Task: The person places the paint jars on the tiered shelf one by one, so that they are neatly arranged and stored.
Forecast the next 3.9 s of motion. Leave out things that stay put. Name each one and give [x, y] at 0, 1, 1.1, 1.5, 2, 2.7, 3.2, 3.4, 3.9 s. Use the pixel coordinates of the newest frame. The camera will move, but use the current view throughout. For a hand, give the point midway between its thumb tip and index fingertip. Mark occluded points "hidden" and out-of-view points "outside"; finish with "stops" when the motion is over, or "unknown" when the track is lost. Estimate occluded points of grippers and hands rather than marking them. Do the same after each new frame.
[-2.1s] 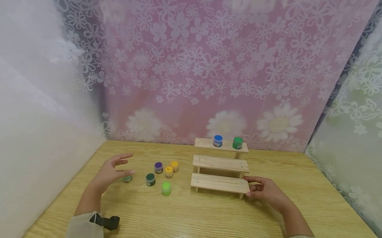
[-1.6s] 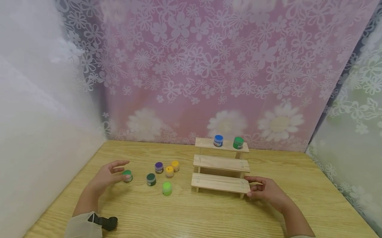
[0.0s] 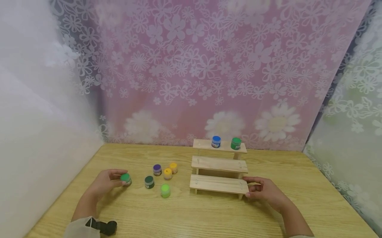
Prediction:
green-lidded paint jar: [126, 179] [131, 173] [133, 172] [135, 169] [141, 165] [150, 165] [156, 167] [159, 167] [167, 164]
left hand: [132, 177] [138, 170] [139, 169] [141, 166] [147, 164] [156, 164] [162, 165] [165, 165] [173, 163]

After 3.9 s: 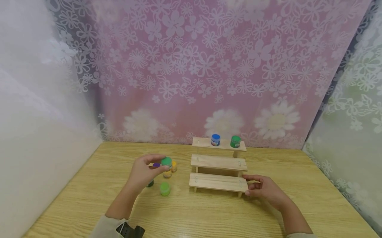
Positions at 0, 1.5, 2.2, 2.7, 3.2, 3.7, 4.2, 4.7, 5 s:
green-lidded paint jar: [167, 163] [193, 146] [198, 140] stops
left hand: [172, 162] [199, 145] [204, 138] [208, 138] [207, 137] [202, 139] [197, 143] [193, 149] [189, 152]

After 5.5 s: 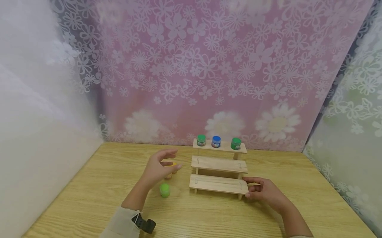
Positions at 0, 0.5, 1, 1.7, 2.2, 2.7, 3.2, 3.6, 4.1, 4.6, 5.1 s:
dark green paint jar: [149, 180] [149, 180] [149, 180] [149, 180] [149, 180] [149, 182] [148, 181] [149, 179] [154, 176] [160, 174] [167, 174]
left hand: [184, 158] [175, 162] [165, 167] [158, 171] [157, 175] [156, 178] [155, 179] [156, 175] [161, 172] [167, 171] [174, 171]

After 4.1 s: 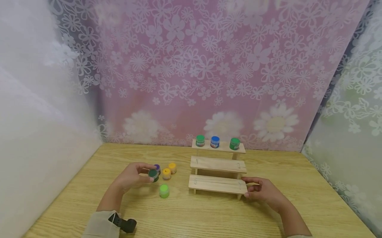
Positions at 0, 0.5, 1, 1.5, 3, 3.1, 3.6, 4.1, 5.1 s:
dark green paint jar: [153, 175] [158, 174] [166, 173] [172, 173] [202, 171] [204, 171] [213, 169] [222, 168] [232, 162]
left hand: [160, 173] [166, 172] [173, 172] [179, 172] [208, 171] [210, 170] [218, 168] [228, 167] [239, 161]

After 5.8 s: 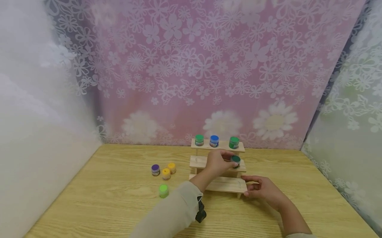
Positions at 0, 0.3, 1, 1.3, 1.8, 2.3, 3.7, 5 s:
left hand: [240, 159] [239, 160] [232, 162] [228, 165] [223, 166] [217, 169] [182, 176] [169, 186]

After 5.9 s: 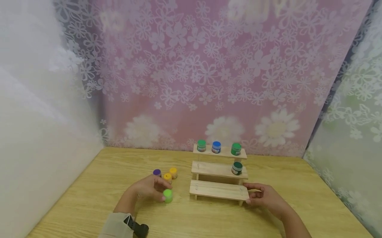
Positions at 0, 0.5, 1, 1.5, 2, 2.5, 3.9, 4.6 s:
lime green paint jar: [168, 195] [169, 192] [172, 185] [177, 181] [179, 179] [183, 176] [210, 168] [217, 165]
left hand: [173, 193] [173, 189] [178, 183] [182, 179] [185, 177] [189, 174] [216, 166] [222, 163]

